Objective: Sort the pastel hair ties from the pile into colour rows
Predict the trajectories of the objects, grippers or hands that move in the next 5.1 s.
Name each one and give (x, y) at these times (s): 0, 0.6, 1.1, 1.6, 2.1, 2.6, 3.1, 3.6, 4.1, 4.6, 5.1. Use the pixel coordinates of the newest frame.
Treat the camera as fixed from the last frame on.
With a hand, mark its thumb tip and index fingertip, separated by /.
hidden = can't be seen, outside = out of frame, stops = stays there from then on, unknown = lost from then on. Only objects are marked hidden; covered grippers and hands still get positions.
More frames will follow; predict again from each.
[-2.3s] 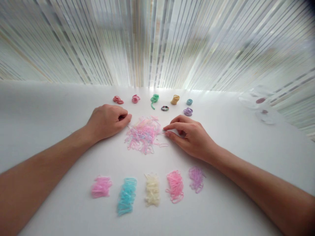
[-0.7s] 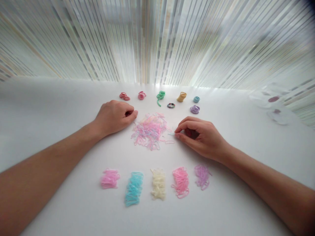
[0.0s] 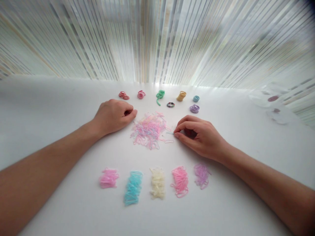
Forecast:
light blue hair tie: (170, 133) (171, 132) (174, 128) (174, 130) (146, 174) (133, 183) (131, 187) hidden hidden hidden hidden
left hand: (134, 112)/(122, 117) (133, 112)/(124, 119) (133, 112)/(124, 119) (134, 113)/(125, 120) (136, 112)/(129, 120) (136, 112)/(132, 119) (137, 112)/(132, 118) (136, 113)/(132, 119) (134, 112)/(125, 119) (134, 112)/(122, 118) (133, 112)/(125, 120)
right hand: (177, 134)/(176, 137) (177, 133)/(176, 136) (179, 127)/(179, 133) (179, 130)/(179, 134) (154, 166)/(154, 179) (142, 179)/(142, 187) (141, 187)/(139, 197) (147, 188)/(143, 197) (183, 122)/(186, 126) (177, 141)/(175, 141) (175, 142)/(175, 145)

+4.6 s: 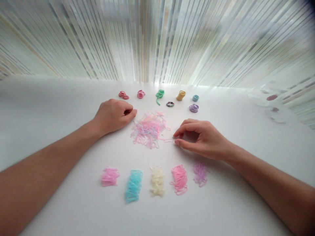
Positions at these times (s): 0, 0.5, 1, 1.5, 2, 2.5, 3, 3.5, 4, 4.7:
lilac-pink hair tie: (168, 140) (168, 141) (168, 141) (168, 141) (168, 141) (168, 142) (171, 149) (170, 147) (170, 145) (159, 156)
left hand: (134, 112)/(122, 117) (133, 112)/(125, 119) (133, 111)/(125, 119) (133, 111)/(125, 119) (133, 111)/(126, 119) (133, 111)/(126, 119) (133, 112)/(127, 120) (133, 111)/(127, 119) (133, 111)/(126, 119) (135, 112)/(130, 121)
right hand: (177, 141)/(175, 140) (174, 141)/(175, 144) (175, 141)/(175, 145) (173, 140)/(175, 143) (174, 139)/(175, 143) (174, 138)/(175, 142) (172, 145)/(178, 150) (175, 146)/(176, 147) (174, 144)/(177, 148) (161, 154)/(167, 161)

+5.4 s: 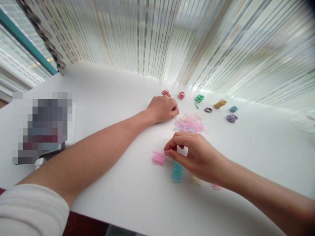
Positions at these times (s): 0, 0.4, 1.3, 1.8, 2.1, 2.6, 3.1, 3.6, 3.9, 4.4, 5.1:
pink hair tie: hidden hidden hidden (202, 128) (202, 128) (211, 127) (203, 141) (204, 141) (204, 141) (204, 143) (218, 151)
left hand: (176, 108)/(170, 113) (176, 108)/(170, 113) (175, 108)/(166, 115) (174, 108)/(165, 111) stops
right hand: (168, 151)/(167, 157) (167, 153)/(164, 157) (234, 116)/(232, 118) (208, 131)/(207, 130) (208, 130)/(204, 131) (213, 131)/(212, 135) (210, 142)/(208, 145) (213, 145)/(209, 144) (209, 142)/(209, 145) (210, 139)/(209, 144) (223, 151)/(225, 152)

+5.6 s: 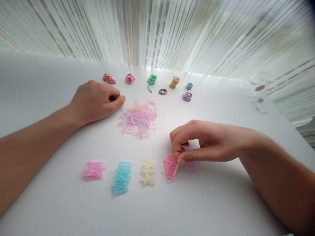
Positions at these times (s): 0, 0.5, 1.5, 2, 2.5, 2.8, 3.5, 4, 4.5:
pale pink hair tie: hidden hidden hidden hidden (152, 128) (152, 128) (153, 129) (163, 123) (164, 124)
right hand: (176, 164)/(183, 168) (177, 169)/(177, 179) (168, 116)/(180, 121) (170, 112)/(174, 116) (160, 129)/(158, 129) (155, 130)/(153, 130) (160, 128)/(160, 133) (164, 129)/(168, 135) (171, 126)/(171, 130)

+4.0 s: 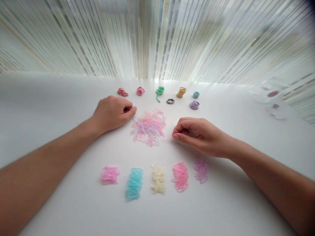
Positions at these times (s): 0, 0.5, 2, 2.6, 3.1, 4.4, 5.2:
pale pink hair tie: (173, 131) (173, 132) (172, 134) (175, 133) (177, 146) (181, 180) hidden
right hand: (173, 137)/(178, 142) (180, 134)/(180, 138) (178, 136)/(180, 138) (181, 137)/(183, 138) (181, 146)/(184, 147) (185, 174)/(186, 185) (178, 135)/(187, 137)

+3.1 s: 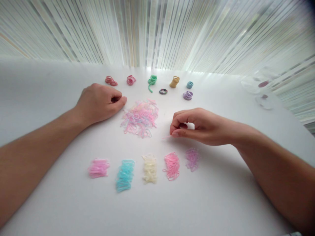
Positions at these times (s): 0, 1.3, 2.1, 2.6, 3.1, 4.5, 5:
pale pink hair tie: (168, 136) (172, 169) hidden hidden hidden hidden hidden
right hand: (173, 137)/(175, 138) (175, 163)/(177, 174) (169, 126)/(178, 128) (171, 111)/(178, 117) (172, 112)/(176, 119) (169, 112)/(167, 111) (162, 104)/(161, 105)

